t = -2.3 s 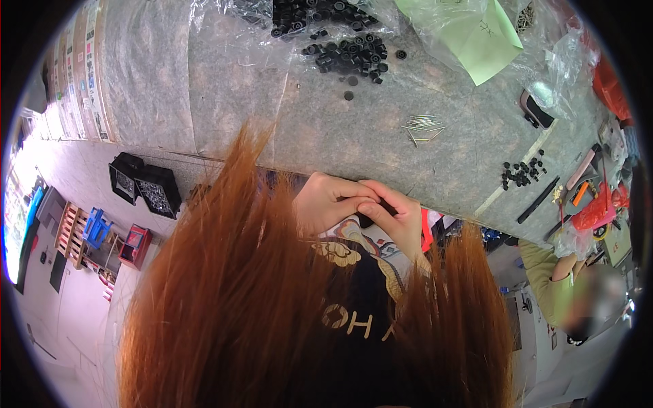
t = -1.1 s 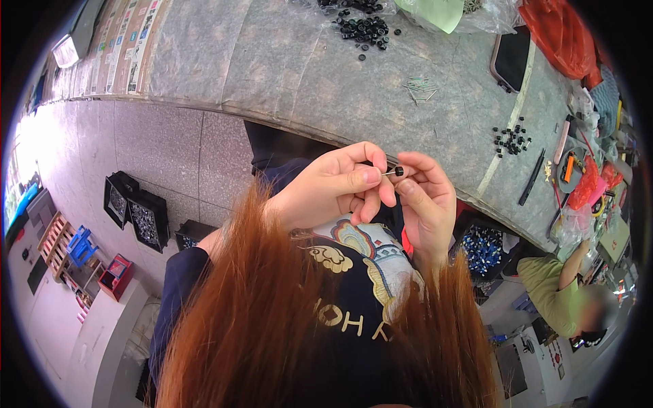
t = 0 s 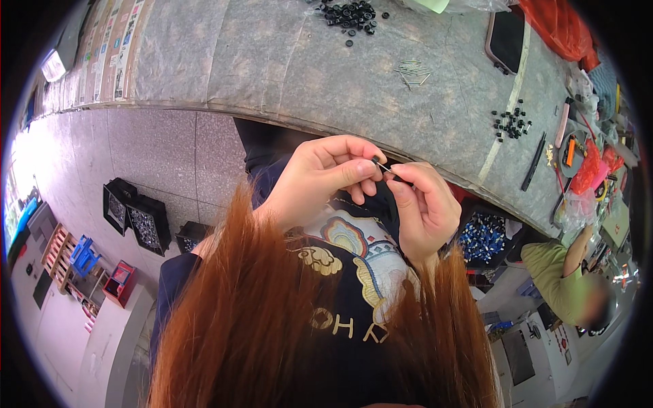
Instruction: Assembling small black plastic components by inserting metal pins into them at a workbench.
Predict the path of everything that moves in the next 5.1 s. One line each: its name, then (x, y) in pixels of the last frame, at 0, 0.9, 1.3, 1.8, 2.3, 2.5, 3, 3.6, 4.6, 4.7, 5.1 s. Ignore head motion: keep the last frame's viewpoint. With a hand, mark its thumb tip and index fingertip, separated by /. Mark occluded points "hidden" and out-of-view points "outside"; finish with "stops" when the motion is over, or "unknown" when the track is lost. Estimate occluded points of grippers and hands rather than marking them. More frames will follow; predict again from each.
metal pin with black end caps: (385, 167) (389, 169) (391, 152) (394, 156) (372, 150) (376, 146) (375, 146) (393, 142) (489, 110) stops
left hand: (368, 163)/(376, 157) (368, 161)/(371, 180) (372, 145)/(385, 144) (379, 152)/(387, 148) (364, 137)/(370, 141) (364, 149)/(367, 145) (366, 151)/(372, 140) (378, 144)/(381, 131) (337, 50)/(338, 40) (341, 44)/(342, 34) (348, 48)/(349, 40)
right hand: (391, 179)/(398, 165) (403, 167)/(389, 162) (408, 150)/(388, 153) (411, 156)/(394, 145) (376, 162)/(381, 152) (385, 151)/(384, 144) (384, 139)/(371, 152) (394, 153)/(396, 137) (487, 128)/(498, 123) (482, 123)/(492, 118) (409, 86)/(414, 81)

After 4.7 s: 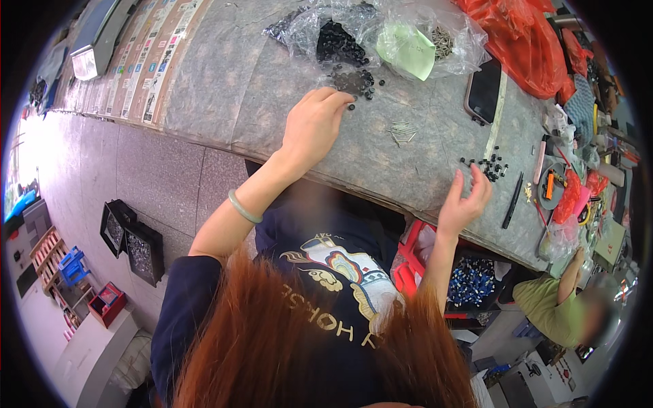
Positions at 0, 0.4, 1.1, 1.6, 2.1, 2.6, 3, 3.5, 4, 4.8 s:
small black plastic cap: (351, 107) (360, 101) (367, 153) (374, 161) (376, 163) (374, 163) (371, 155) (372, 161) stops
left hand: (347, 106)/(348, 97) (352, 109)/(354, 102) (355, 147)/(370, 145) (363, 156)/(376, 156) (364, 157)/(377, 158) (365, 158)/(372, 162) (366, 157)/(372, 151) (366, 163)/(372, 154) (369, 162)/(377, 150) (367, 168)/(375, 156)
right hand: (462, 171)/(471, 166) (400, 142)/(405, 138) (391, 163)/(388, 152) (386, 167)/(390, 163) (388, 167)/(389, 162) (386, 166)/(386, 163) (383, 161)/(382, 156) (384, 163)/(384, 159) (387, 163)/(387, 162) (387, 167)/(387, 164)

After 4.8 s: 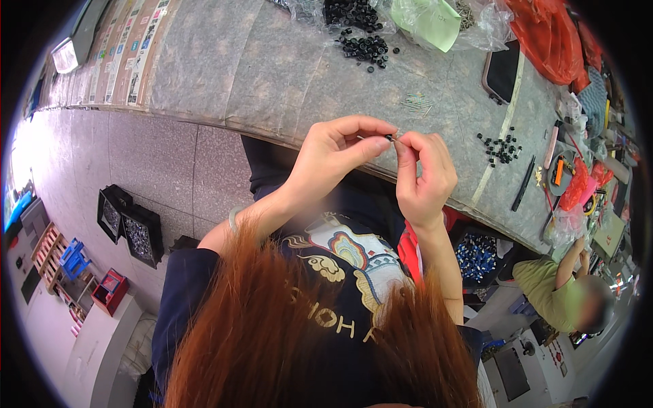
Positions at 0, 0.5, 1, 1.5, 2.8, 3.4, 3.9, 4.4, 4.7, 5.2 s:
small black plastic cap: (389, 138) (388, 137) (387, 136) (384, 138) (372, 116) (377, 124) (370, 117) (372, 116) hidden hidden
thin metal pin: (395, 140) (394, 139) (392, 138) (392, 141) (375, 124) (395, 124) (385, 117) (379, 115) hidden hidden
left hand: (381, 145)/(390, 133) (381, 139)/(389, 122) (379, 143)/(389, 130) (374, 142)/(381, 129) (363, 115)/(374, 108) (369, 124)/(378, 118) (368, 120)/(368, 111) (369, 122)/(370, 111) (369, 121)/(371, 113) (372, 121)/(373, 117)

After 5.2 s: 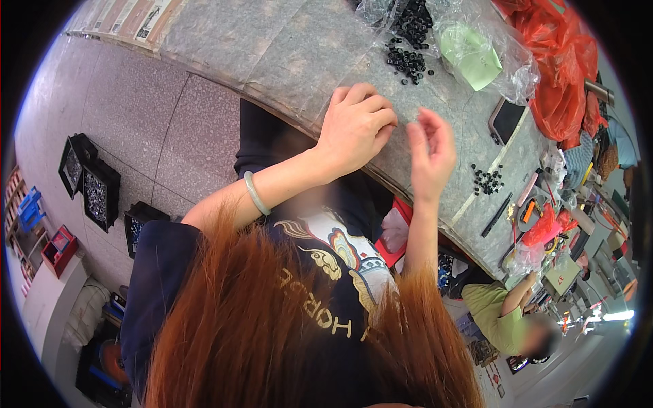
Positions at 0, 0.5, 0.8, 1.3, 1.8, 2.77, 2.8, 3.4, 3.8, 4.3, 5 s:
small black plastic cap: hidden hidden hidden hidden hidden hidden hidden hidden (396, 129) (414, 155) hidden
thin metal pin: hidden hidden (404, 124) (401, 125) (399, 124) (394, 124) (394, 124) (393, 123) (405, 130) (420, 151) hidden
small black plastic cap: (404, 82) (413, 97) (414, 127) (405, 124) (398, 123) (397, 125) (398, 125) (397, 124) (412, 131) (425, 148) hidden
left hand: (387, 128)/(391, 124) (388, 125)/(390, 122) (392, 123)/(393, 121) (391, 123)/(392, 120) (391, 125)/(394, 120) (388, 126)/(393, 119) (388, 126)/(393, 119) (388, 124)/(392, 119) (393, 137)/(398, 125) (412, 165)/(411, 147) (381, 168)/(379, 166)
right hand: (415, 121)/(420, 114) (415, 100)/(413, 95) (421, 129)/(415, 119) (410, 129)/(411, 122) (406, 129)/(407, 122) (403, 127)/(405, 122) (403, 127)/(405, 122) (401, 127)/(403, 121) (410, 136)/(416, 126) (435, 159)/(428, 139) (391, 173)/(390, 163)

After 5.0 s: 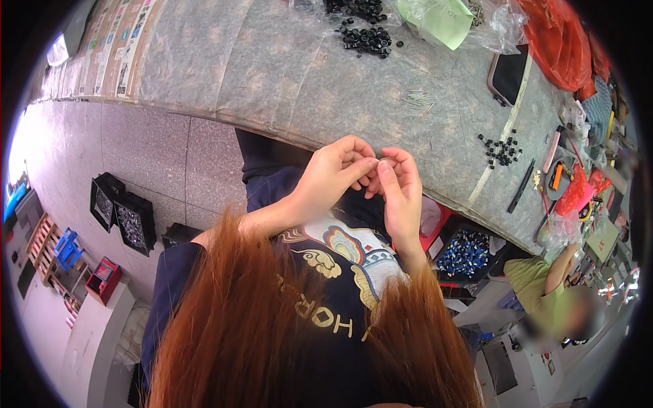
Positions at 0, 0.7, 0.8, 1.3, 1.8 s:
left hand: (371, 161)/(371, 158) (368, 168)/(373, 166) (368, 170)/(372, 168) stops
right hand: (383, 164)/(383, 152) (367, 172)/(365, 155) (369, 172)/(365, 157) (365, 176)/(364, 162) (365, 177)/(364, 165)

